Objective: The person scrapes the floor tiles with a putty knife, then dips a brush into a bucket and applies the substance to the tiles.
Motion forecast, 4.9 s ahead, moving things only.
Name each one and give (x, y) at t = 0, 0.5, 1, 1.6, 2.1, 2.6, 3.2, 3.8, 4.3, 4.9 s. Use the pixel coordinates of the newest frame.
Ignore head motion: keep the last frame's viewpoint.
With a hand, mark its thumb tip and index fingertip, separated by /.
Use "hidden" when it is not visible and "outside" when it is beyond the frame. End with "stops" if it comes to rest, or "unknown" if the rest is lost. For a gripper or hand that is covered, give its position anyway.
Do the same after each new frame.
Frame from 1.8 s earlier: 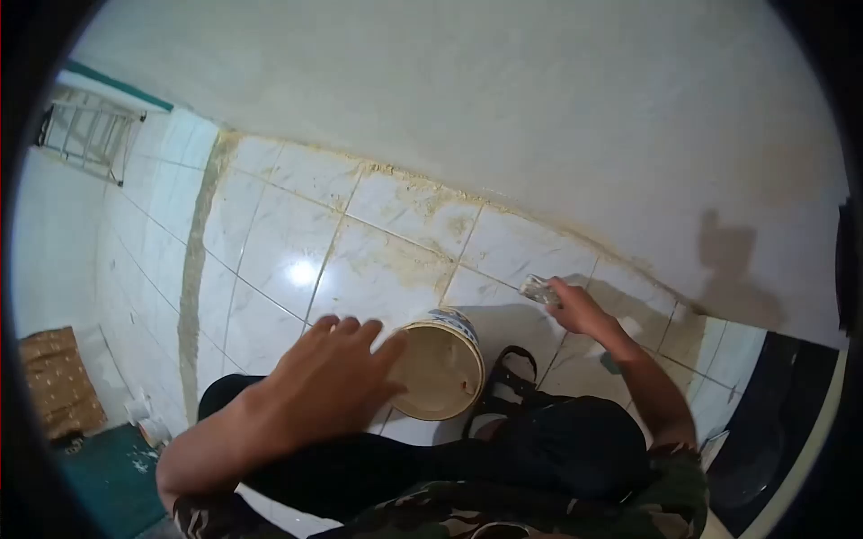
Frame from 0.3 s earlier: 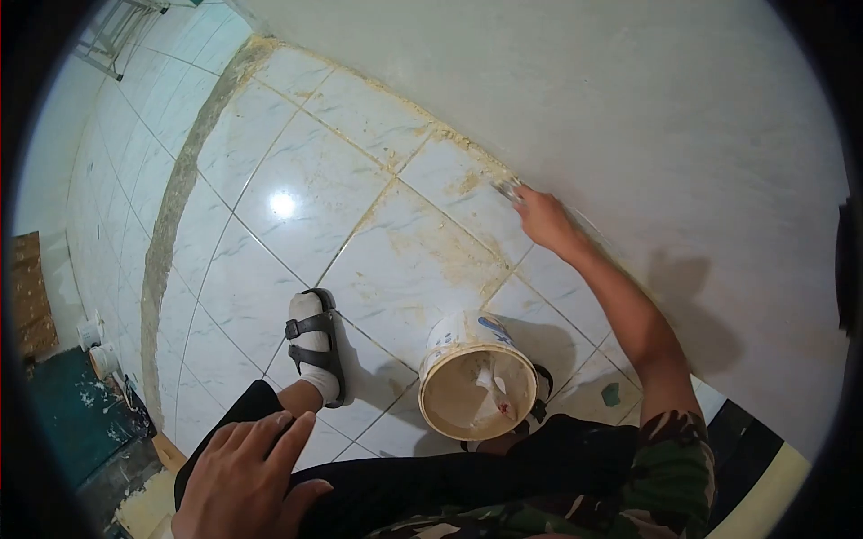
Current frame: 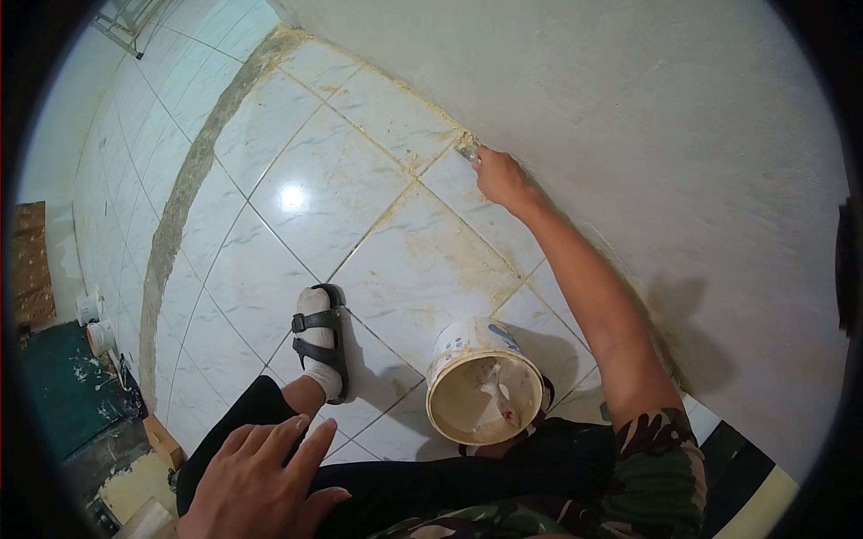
metal putty knife: (469, 152) (461, 146) (479, 157) (500, 175) (504, 175) (463, 148) (447, 154) (444, 170) (434, 176) (421, 179)
left hand: (324, 490)/(327, 422) (320, 481)/(326, 410) (312, 465)/(319, 388) (334, 464)/(346, 383) (322, 463)/(327, 387) (313, 470)/(315, 395) (317, 482)/(312, 409) (316, 489)/(311, 421) (351, 505)/(333, 434) (345, 510)/(324, 441)
right hand: (478, 166)/(482, 164) (471, 160)/(473, 158) (489, 175)/(490, 173) (511, 190)/(512, 188) (511, 186)/(511, 180) (480, 156)/(480, 160) (467, 160)/(467, 164) (461, 170)/(463, 174) (452, 181)/(455, 185) (433, 184)/(434, 187)

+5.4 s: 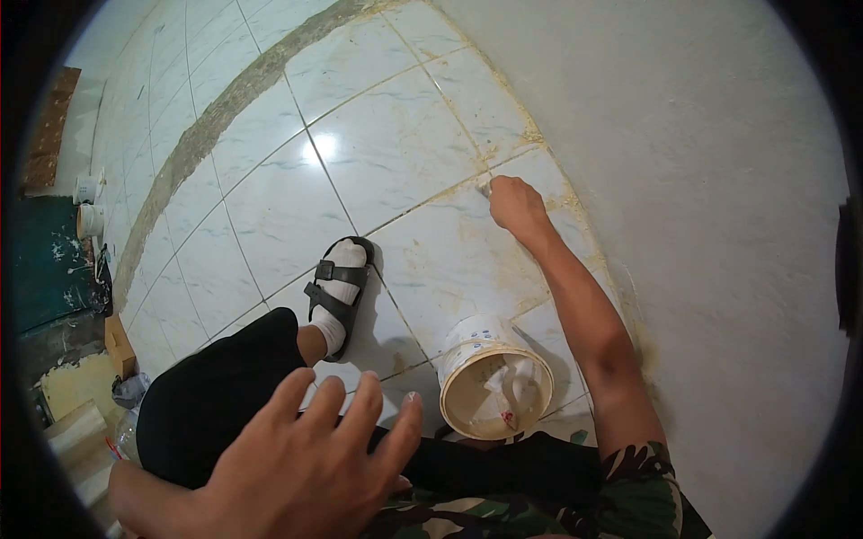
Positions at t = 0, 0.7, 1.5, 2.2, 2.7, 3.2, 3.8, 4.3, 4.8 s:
metal putty knife: (487, 190) (475, 195) (462, 190) (446, 197) (432, 201) (426, 210) (464, 187) (486, 165) (527, 155)
left hand: (381, 468)/(402, 411) (360, 451)/(368, 390) (325, 354)/(368, 344) (347, 369)/(390, 350) (341, 375)/(382, 350) (333, 369)/(378, 356) (339, 367)/(384, 339) (356, 360)/(403, 321) (364, 335)/(413, 290)
right hand: (500, 192)/(498, 195) (488, 198)/(486, 202) (474, 204)/(473, 211) (453, 208)/(452, 216) (439, 211)/(440, 219) (432, 223)/(433, 227) (472, 201)/(474, 205) (493, 181)/(493, 183) (533, 166)/(535, 168)

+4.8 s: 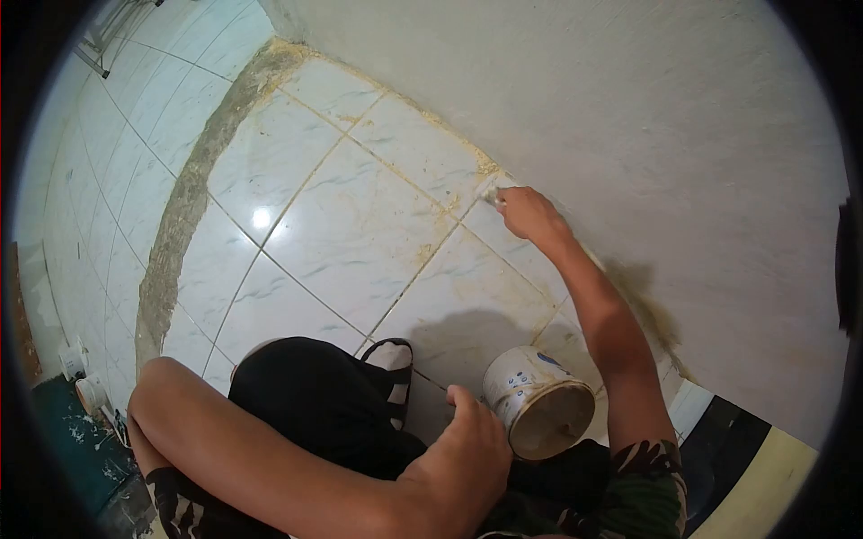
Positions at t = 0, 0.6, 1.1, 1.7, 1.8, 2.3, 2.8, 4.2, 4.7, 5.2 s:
metal putty knife: (492, 197) (500, 189) (501, 188) (492, 179) (488, 188) (487, 183) (491, 173) (501, 184) (492, 176) (471, 161)
left hand: (468, 484)/(483, 431) (464, 486)/(480, 428) (470, 486)/(484, 432) (454, 470)/(463, 439) (443, 463)/(453, 430) (436, 440)/(447, 408) (439, 431)/(455, 397) (440, 443)/(452, 413) (449, 443)/(460, 408) (449, 451)/(463, 413)
right hand: (503, 207)/(504, 205) (512, 200)/(511, 198) (510, 201)/(510, 191) (489, 194)/(492, 193) (488, 197)/(492, 197) (477, 192)/(484, 190) (481, 179)/(486, 180) (507, 201)/(507, 189) (497, 190)/(496, 178) (479, 177)/(478, 164)

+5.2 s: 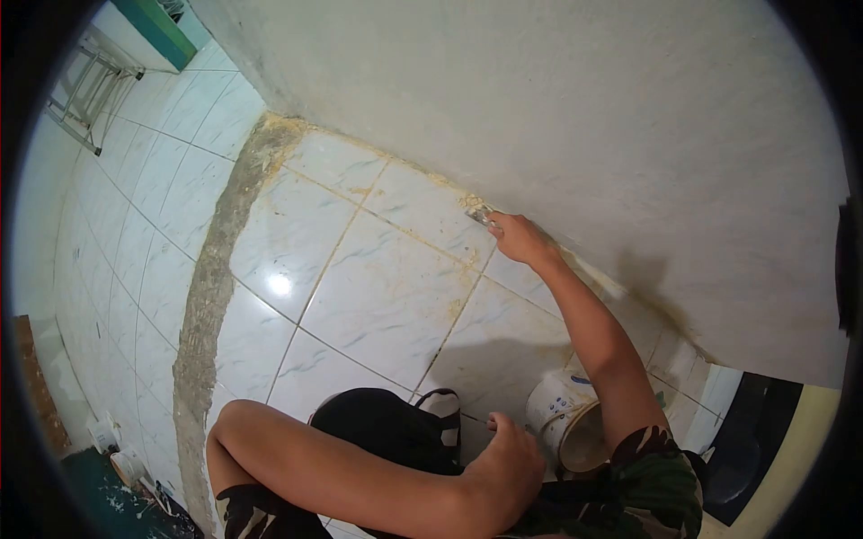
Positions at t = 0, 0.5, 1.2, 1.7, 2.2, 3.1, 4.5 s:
metal putty knife: (483, 216) (454, 202) (438, 192) (439, 194) (441, 199) (434, 190) (488, 297)
left hand: (515, 478)/(521, 446) (506, 466)/(509, 431) (506, 470)/(507, 441) (511, 470)/(509, 440) (507, 467)/(507, 435) (507, 468)/(500, 442) (527, 455)/(534, 436)
right hand: (493, 230)/(489, 217) (461, 215)/(456, 202) (445, 207)/(444, 194) (447, 210)/(444, 196) (451, 208)/(448, 194) (443, 204)/(441, 191) (492, 309)/(489, 308)

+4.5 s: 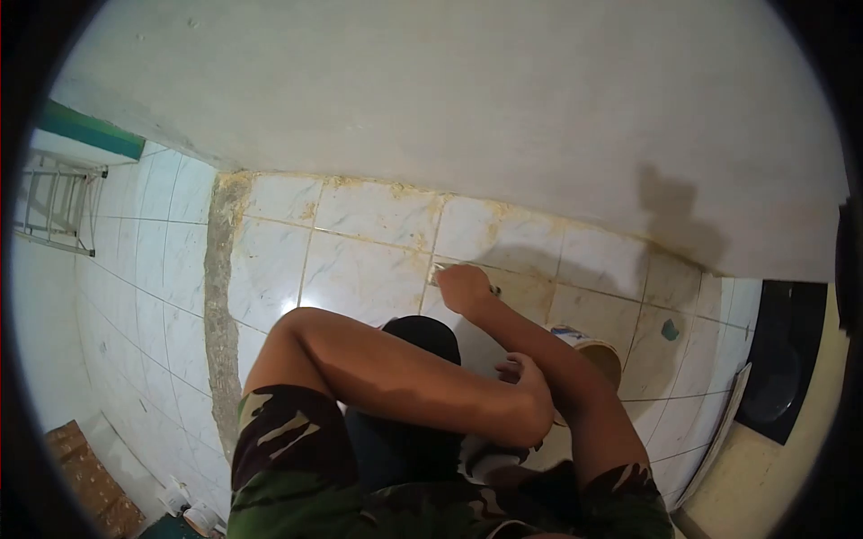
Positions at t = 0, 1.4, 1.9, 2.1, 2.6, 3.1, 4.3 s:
metal putty knife: (440, 275) (465, 275) (447, 251) (447, 245) (427, 242) (441, 244) (371, 229)
left hand: (491, 420)/(500, 400) (304, 448)/(312, 435) (276, 398)/(278, 378) (248, 390)/(247, 365) (262, 397)/(263, 370) (267, 393)/(268, 365) (266, 391)/(270, 362)
right hand: (446, 285)/(445, 284) (474, 289)/(484, 271) (455, 264)/(469, 260) (454, 256)/(468, 252) (439, 252)/(451, 246) (443, 252)/(460, 252) (376, 237)/(391, 236)

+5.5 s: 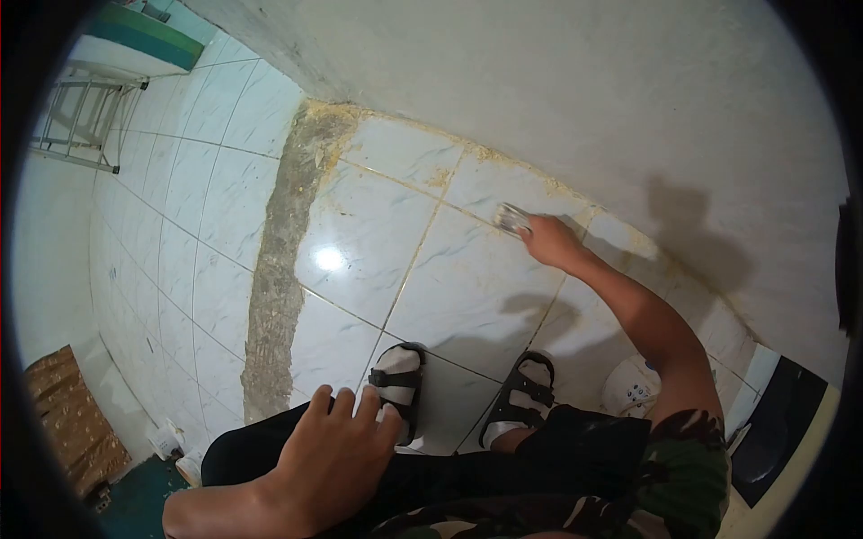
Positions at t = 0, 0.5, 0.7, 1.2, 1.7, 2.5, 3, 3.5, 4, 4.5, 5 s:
metal putty knife: (514, 220) (494, 209) (565, 247) (465, 198) (566, 220) (567, 202) (572, 208) (571, 204) (577, 205) (584, 211) (558, 196)
left hand: (381, 448)/(379, 414) (379, 465)/(372, 428) (375, 461)/(368, 424) (385, 463)/(377, 425) (387, 463)/(380, 424) (393, 464)/(386, 423) (412, 467)/(413, 423) (414, 456)/(413, 414) (418, 449)/(417, 409) (426, 449)/(427, 405) (429, 449)/(431, 409)
right hand: (521, 232)/(530, 230) (501, 221)/(513, 221) (570, 259)/(580, 259) (478, 209)/(485, 211) (571, 226)/(581, 240) (575, 207)/(585, 222) (578, 227)/(588, 209) (582, 223)/(575, 206) (590, 225)/(585, 209) (596, 230)/(588, 215) (572, 216)/(564, 200)

